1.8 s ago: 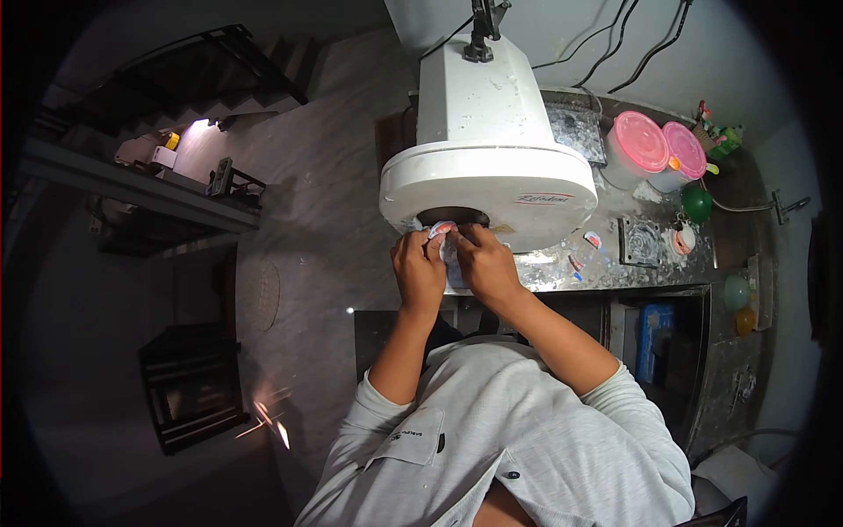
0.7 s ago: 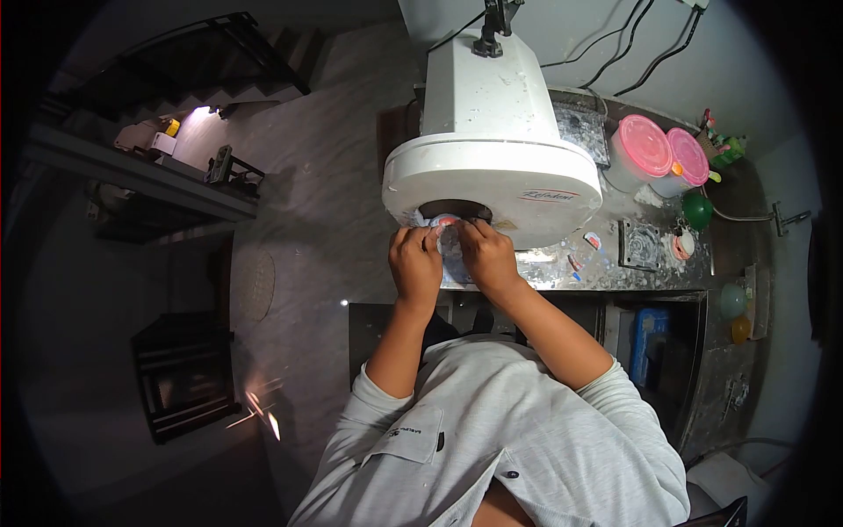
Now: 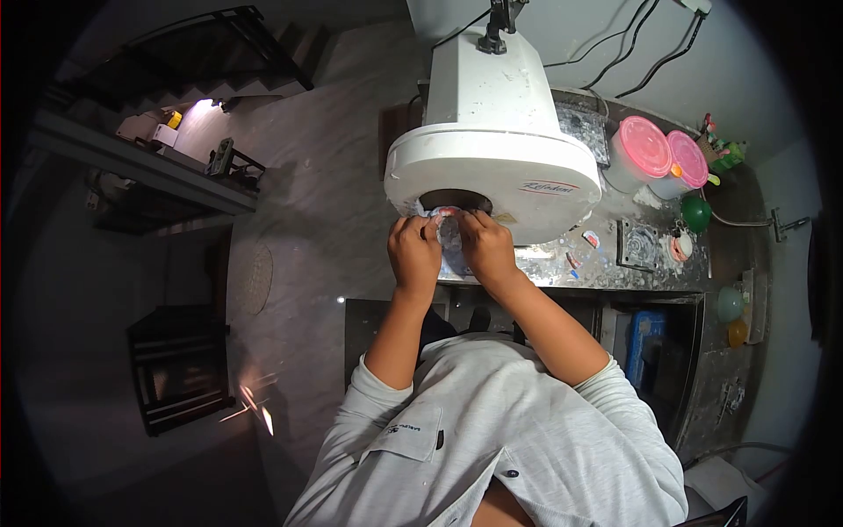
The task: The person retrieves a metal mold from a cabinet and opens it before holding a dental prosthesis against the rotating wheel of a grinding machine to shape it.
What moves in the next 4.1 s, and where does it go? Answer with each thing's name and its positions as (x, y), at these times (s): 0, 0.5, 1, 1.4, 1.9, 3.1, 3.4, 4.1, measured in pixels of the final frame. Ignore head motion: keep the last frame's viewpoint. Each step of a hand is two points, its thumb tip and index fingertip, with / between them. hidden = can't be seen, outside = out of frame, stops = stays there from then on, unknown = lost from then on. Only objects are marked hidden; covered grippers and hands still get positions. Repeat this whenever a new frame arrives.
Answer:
left hand: (436, 215)/(428, 225) (436, 217)/(414, 231) (437, 213)/(414, 231) (434, 217)/(413, 233) (431, 212)/(413, 233) (445, 256)/(446, 224) stops

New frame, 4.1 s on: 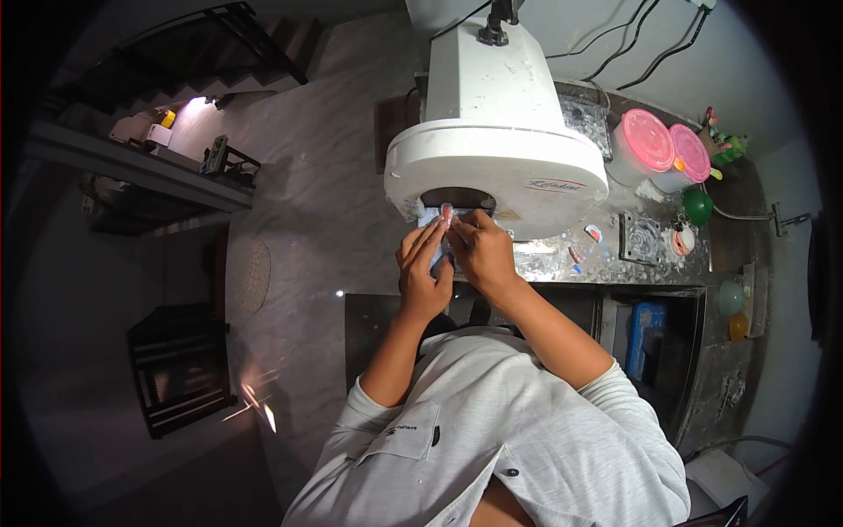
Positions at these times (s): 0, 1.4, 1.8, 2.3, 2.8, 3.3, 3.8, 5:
small pink dental prosthesis on plaster base: (447, 213) (441, 212) (441, 210) (440, 209) (447, 214) (445, 216) (442, 233) (447, 233)
left hand: (446, 256)/(445, 219) (432, 220)/(428, 216) (428, 217)/(424, 214) (428, 214)/(426, 214) (442, 221)/(434, 219) (447, 224)/(440, 219) (427, 222)/(431, 226) (439, 224)/(445, 222)

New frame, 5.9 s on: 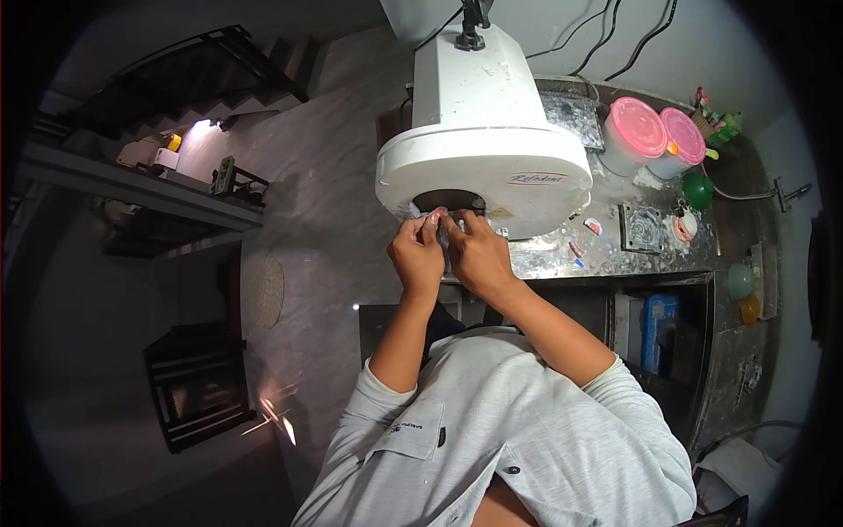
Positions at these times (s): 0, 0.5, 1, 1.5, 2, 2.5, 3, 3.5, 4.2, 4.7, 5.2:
small pink dental prosthesis on plaster base: (439, 213) (438, 212) (440, 214) (438, 212) (438, 212) (438, 212) (440, 218) (444, 222) (540, 267) (597, 238) (595, 233)
right hand: (457, 241)/(444, 215) (456, 242)/(447, 212) (454, 238)/(447, 210) (455, 239)/(447, 212) (456, 243)/(450, 213) (456, 238)/(448, 210) (456, 237)/(454, 211) (455, 227)/(456, 215) (537, 273)/(532, 263) (601, 244)/(610, 232) (598, 229)/(597, 217)

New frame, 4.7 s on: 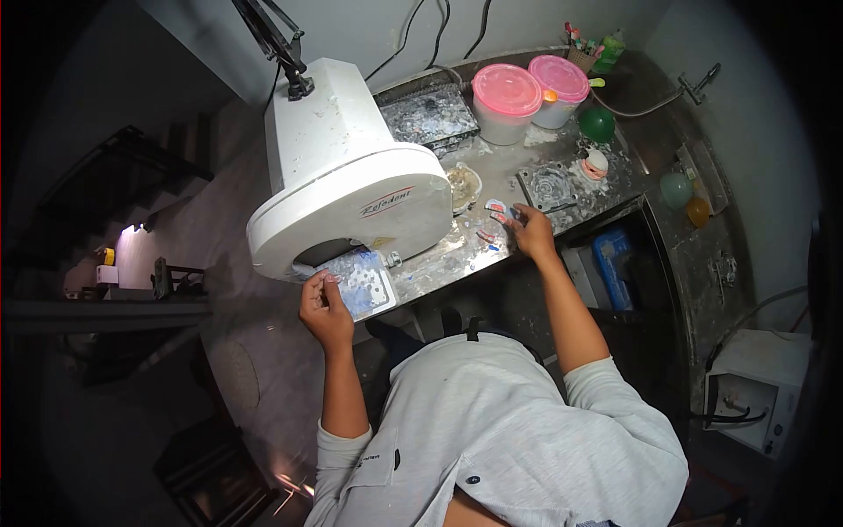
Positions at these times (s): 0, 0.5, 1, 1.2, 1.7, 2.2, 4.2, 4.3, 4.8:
pink dental prosthesis on wider plaster base: (495, 206) (495, 206) (492, 203) (504, 192) (376, 297) (339, 290) hidden hidden (316, 284)
left hand: (328, 273)/(328, 268) (328, 274)/(327, 268) (330, 273)/(329, 267) (333, 273)/(333, 267) (347, 286)/(346, 275) (334, 285)/(331, 276) (366, 260)/(361, 259) (361, 265)/(356, 265) (328, 289)/(324, 282)
right hand: (509, 220)/(515, 204) (502, 206)/(497, 195) (495, 201)/(497, 192) (509, 190)/(505, 189) (398, 286)/(390, 290) (348, 295)/(349, 279) unknown

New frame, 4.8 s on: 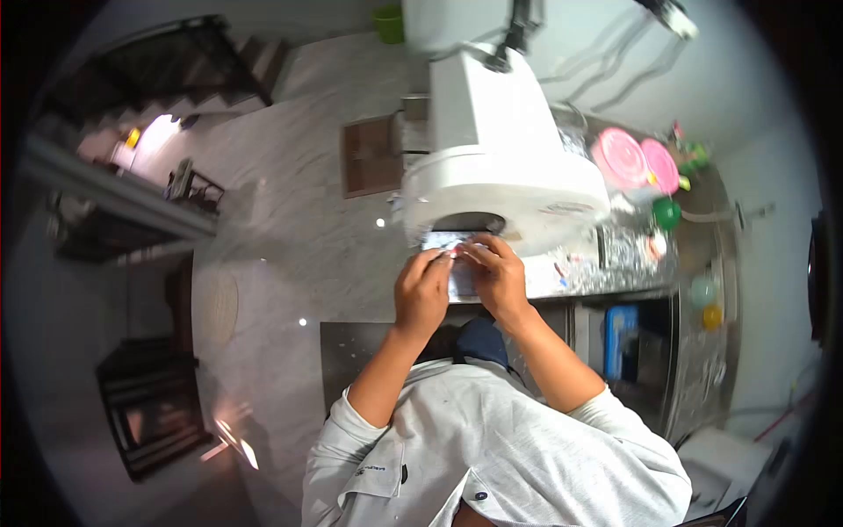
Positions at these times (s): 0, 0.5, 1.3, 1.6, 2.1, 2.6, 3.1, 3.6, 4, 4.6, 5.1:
pink dental prosthesis on wider plaster base: (454, 252) (458, 240) (456, 238) (455, 236) (456, 237) (456, 236) (455, 236) (458, 235) (458, 235) (453, 252) (454, 252)

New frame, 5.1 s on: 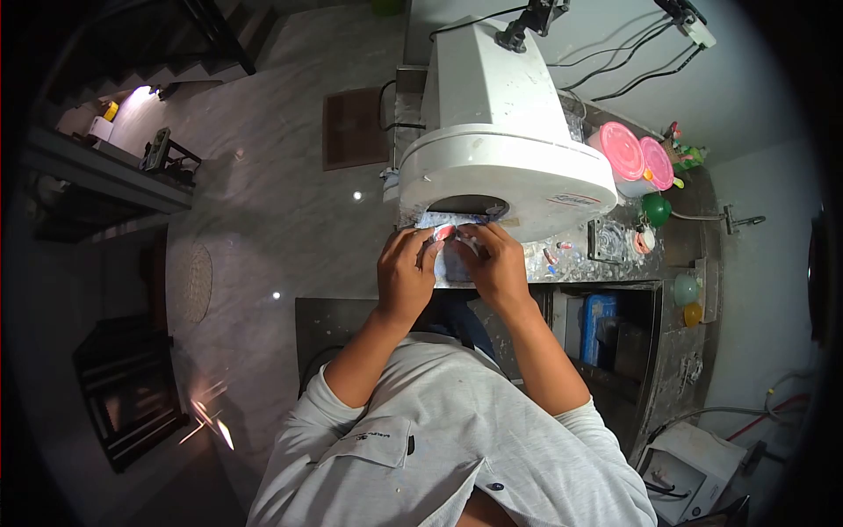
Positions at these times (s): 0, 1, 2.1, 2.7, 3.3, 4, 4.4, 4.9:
pink dental prosthesis on wider plaster base: (444, 233) (445, 221) stops
left hand: (436, 243)/(431, 229) (453, 233)/(441, 234) (452, 230)/(442, 235) (439, 223)/(435, 225) (436, 218)/(431, 222) (435, 219)/(431, 225) (436, 237)/(437, 226) (439, 250)/(443, 236)
right hand: (459, 242)/(464, 230) (464, 237)/(455, 215) (474, 247)/(459, 218) (462, 227)/(463, 214) (462, 222)/(462, 214) (462, 225)/(462, 215) (455, 228)/(461, 220) (452, 226)/(459, 220)

